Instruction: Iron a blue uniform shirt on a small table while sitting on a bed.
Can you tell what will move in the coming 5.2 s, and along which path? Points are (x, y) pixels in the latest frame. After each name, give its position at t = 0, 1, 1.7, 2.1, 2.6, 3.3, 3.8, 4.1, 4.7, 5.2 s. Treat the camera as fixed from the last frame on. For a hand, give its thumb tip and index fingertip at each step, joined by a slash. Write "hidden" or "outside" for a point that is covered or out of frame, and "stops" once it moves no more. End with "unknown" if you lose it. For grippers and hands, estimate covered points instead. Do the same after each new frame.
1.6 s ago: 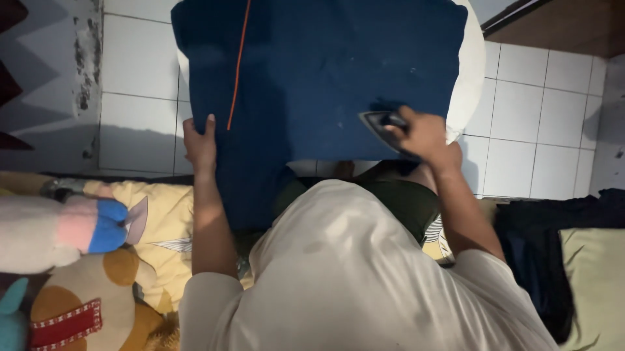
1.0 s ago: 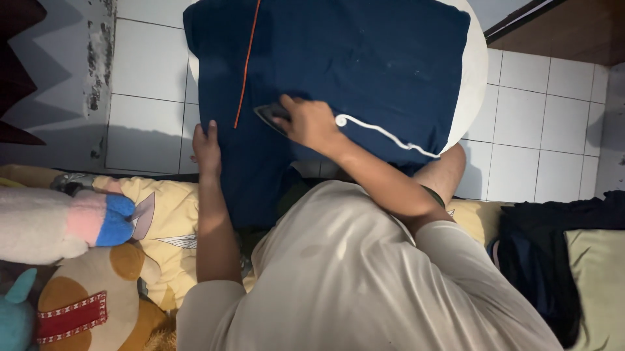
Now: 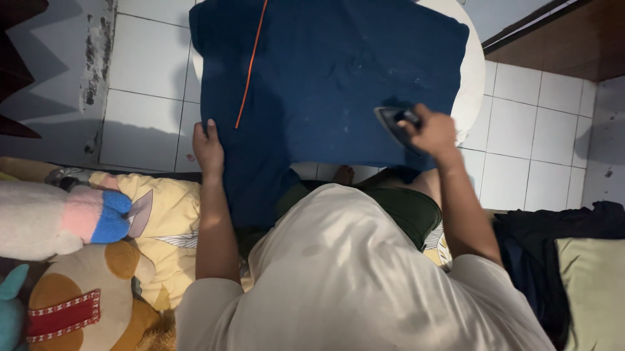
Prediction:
black clothes iron: (402, 126) (280, 101) (397, 116) (428, 104) (375, 32) (419, 40) (376, 30) (435, 42) (442, 43) (333, 23)
left hand: (210, 120)/(213, 128) (222, 176)/(216, 171) (219, 176)/(215, 176) (213, 170)/(205, 171) (277, 56)/(270, 32) (282, 47)/(271, 25) (281, 48)/(270, 27) (282, 49)/(271, 29) (300, 68)/(294, 40) (332, 124)/(329, 96)
right hand: (400, 122)/(415, 117) (273, 99)/(284, 87) (394, 109)/(409, 100) (425, 92)/(442, 86) (373, 27)/(390, 16) (414, 26)/(430, 18) (372, 18)/(386, 7) (429, 27)/(446, 19) (438, 34)/(458, 27) (325, 14)/outside

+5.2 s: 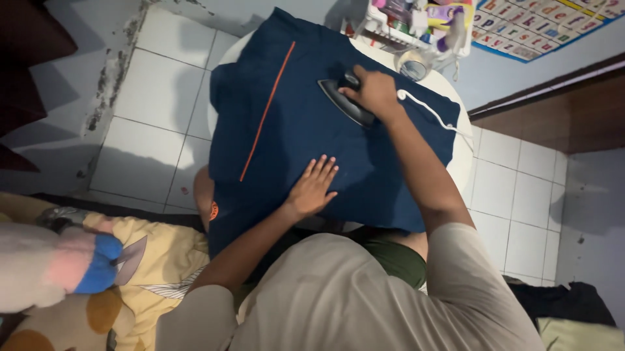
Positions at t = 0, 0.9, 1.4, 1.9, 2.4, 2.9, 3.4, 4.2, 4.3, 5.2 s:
black clothes iron: (348, 99) (318, 61) (315, 57) (313, 74) (327, 81) (363, 95) (433, 132) (507, 134) (505, 139) (503, 146)
left hand: (335, 192)/(335, 164) (294, 158)/(282, 131) (295, 158)/(282, 132) (294, 158)/(281, 132) (293, 159)/(281, 133) (293, 161)/(280, 134) (292, 163)/(281, 135) (213, 191)/(204, 182) (211, 193)/(204, 187) (208, 289)/(208, 277)
right hand: (342, 91)/(357, 75) (313, 52)/(331, 35) (312, 53)/(330, 34) (318, 73)/(333, 57) (328, 78)/(343, 62) (361, 84)/(378, 71) (425, 117)/(444, 111) (509, 127)/(519, 126) (504, 134)/(514, 134) (445, 195)/(460, 193)

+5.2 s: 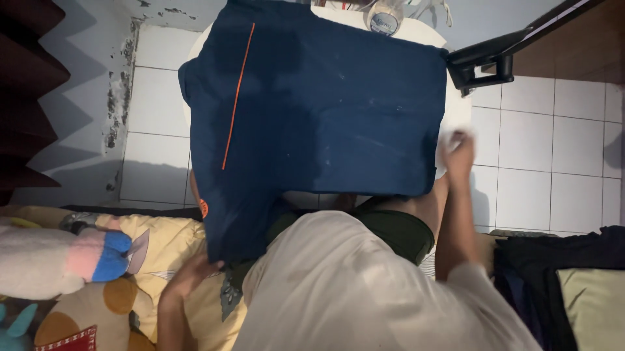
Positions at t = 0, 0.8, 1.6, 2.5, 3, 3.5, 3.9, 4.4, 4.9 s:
blue uniform shirt: (311, 112) (303, 116) (302, 118) (316, 86) (312, 79) (312, 83) (312, 84) (314, 83) (318, 86)
left hand: (221, 262)/(223, 253) (174, 232)/(171, 217) (144, 210)/(117, 180) (191, 26)/(181, 13) (238, 96)/(215, 79) (253, 104)/(244, 91) (297, 144)/(302, 139) (313, 104)/(311, 92) (318, 88)/(311, 90)
right hand: (443, 138)/(460, 134) (424, 187)/(422, 191) (443, 185)/(437, 179) (444, 121)/(439, 123) (425, 131)/(430, 135) (425, 141)/(435, 136) (420, 114)/(443, 102) (425, 103)/(433, 100) (432, 112)/(432, 118)

